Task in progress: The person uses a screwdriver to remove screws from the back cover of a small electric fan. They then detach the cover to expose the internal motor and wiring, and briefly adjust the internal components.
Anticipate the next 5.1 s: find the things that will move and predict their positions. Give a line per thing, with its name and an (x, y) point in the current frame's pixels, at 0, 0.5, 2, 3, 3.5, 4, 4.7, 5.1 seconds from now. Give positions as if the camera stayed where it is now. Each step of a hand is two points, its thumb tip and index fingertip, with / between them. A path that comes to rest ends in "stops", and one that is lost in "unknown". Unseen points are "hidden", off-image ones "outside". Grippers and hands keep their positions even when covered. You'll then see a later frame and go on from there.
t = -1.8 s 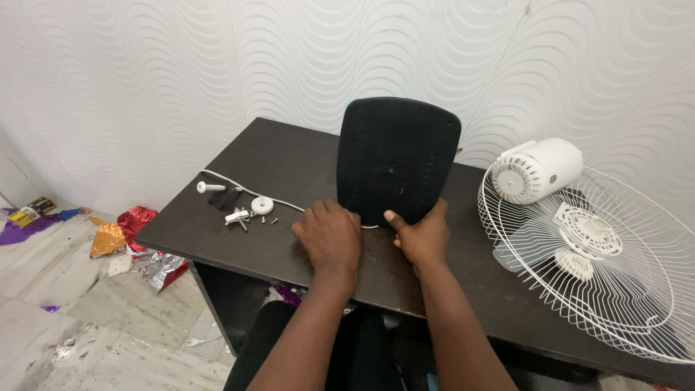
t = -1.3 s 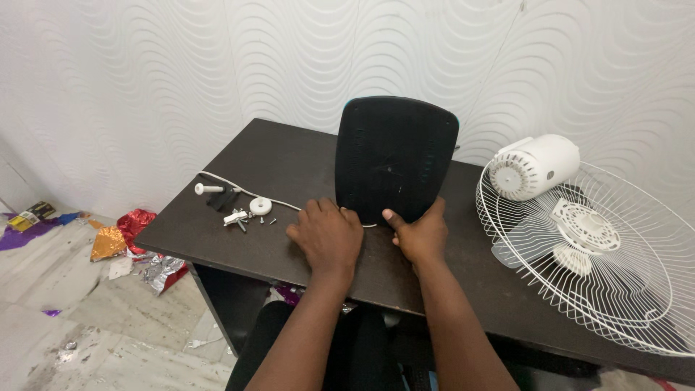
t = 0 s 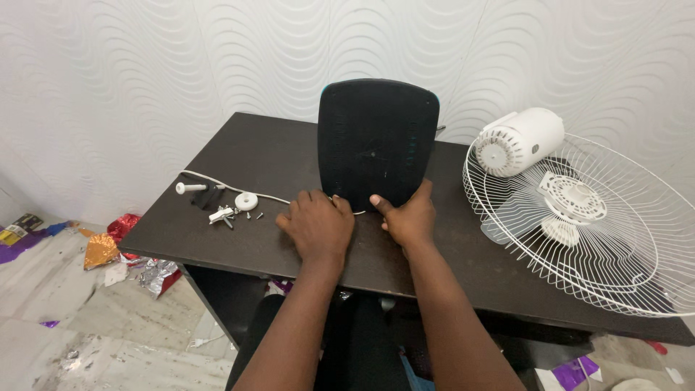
black plastic base cover: (376, 143) (376, 143) (376, 143) (376, 143) (382, 141) (376, 146) (423, 134) (544, 128)
left hand: (333, 198)/(323, 208) (317, 205)/(311, 212) (242, 230)/(233, 232) (318, 172)/(300, 155) (335, 162)/(326, 154) (330, 161)/(323, 165) (364, 152)/(356, 156) (485, 142)/(469, 136)
right hand: (372, 197)/(412, 182) (370, 195)/(411, 182) (369, 196)/(410, 183) (383, 193)/(423, 181) (399, 184)/(427, 182) (395, 183)/(425, 189) (456, 171)/(469, 171) (583, 166)/(596, 167)

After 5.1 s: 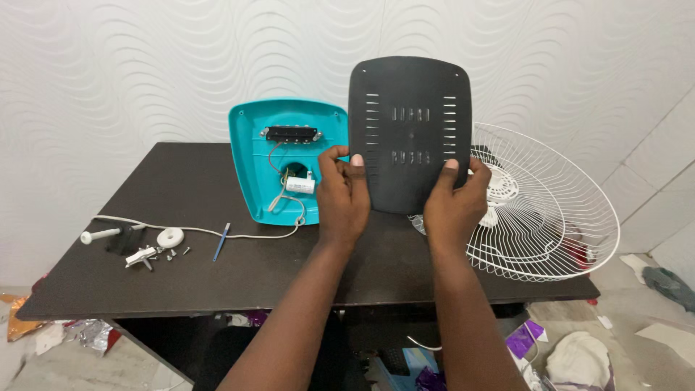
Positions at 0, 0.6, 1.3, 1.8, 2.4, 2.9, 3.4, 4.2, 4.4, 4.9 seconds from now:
black plastic base cover: (409, 135) (473, 155) (478, 175) (484, 188) (469, 209) stops
small blue screwdriver: (221, 241) (221, 241) (221, 241) (221, 241) (221, 241) (221, 241) (221, 241) (247, 237) (251, 233) (303, 211)
left hand: (359, 157)/(348, 152) (430, 163)/(418, 148) (441, 188)/(426, 165) (433, 193)/(426, 180) (278, 197)/(278, 184) (189, 242)/(182, 218) (164, 242)/(160, 220) (199, 223)/(192, 227) (212, 209)/(211, 214) (269, 205)/(262, 197)
right hand: (452, 163)/(466, 161) (509, 178)/(524, 184) (488, 199)/(530, 215) (467, 199)/(525, 203) (326, 164)/(354, 146) (231, 224)/(235, 205) (202, 266)/(192, 238) (224, 239)/(227, 229) (225, 227)/(226, 229) (283, 203)/(286, 208)

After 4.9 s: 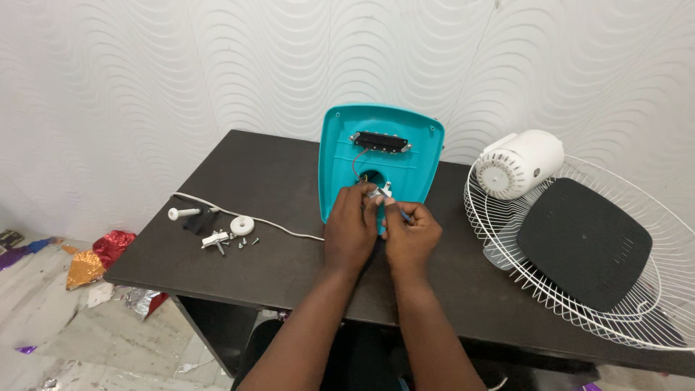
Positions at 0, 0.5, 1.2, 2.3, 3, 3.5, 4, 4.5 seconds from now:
small blue screwdriver: (400, 211) (406, 217) (391, 204) (397, 201) (397, 198) (395, 192) hidden hidden
left hand: (377, 198)/(370, 189) (388, 210)/(387, 194) (384, 204)/(387, 190) (394, 197)/(390, 181) stops
right hand: (388, 199)/(389, 204) (396, 200)/(394, 211) (390, 208)/(384, 230) (397, 206)/(389, 228) (396, 204)/(387, 218) (399, 196)/(389, 210) (397, 193)/(388, 204) (396, 192)/(399, 201)

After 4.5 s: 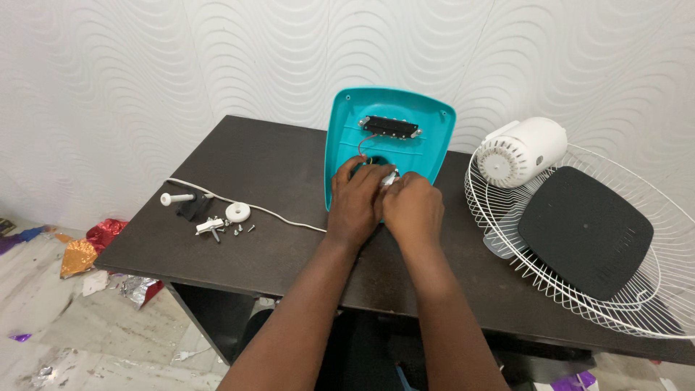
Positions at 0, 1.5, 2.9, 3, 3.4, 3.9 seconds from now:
right hand: (395, 180)/(398, 190) (398, 185)/(393, 187) (392, 180)/(384, 197) (394, 177)/(390, 192) (391, 188)/(398, 188) (401, 175)/(398, 186)

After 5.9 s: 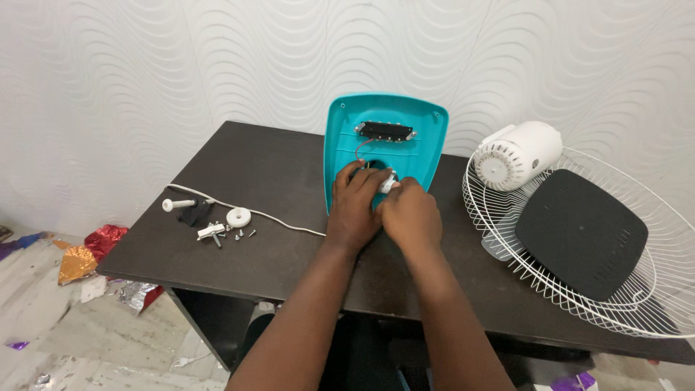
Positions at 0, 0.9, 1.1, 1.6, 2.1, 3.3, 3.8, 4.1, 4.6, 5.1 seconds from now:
right hand: (394, 189)/(396, 192) (400, 183)/(395, 183) (401, 185)/(395, 183) (400, 184)/(398, 183) (401, 180)/(401, 178) (401, 186)/(398, 186) (398, 186)/(398, 187) (398, 187)/(401, 187) (398, 186)/(401, 187) (399, 181)/(400, 180)

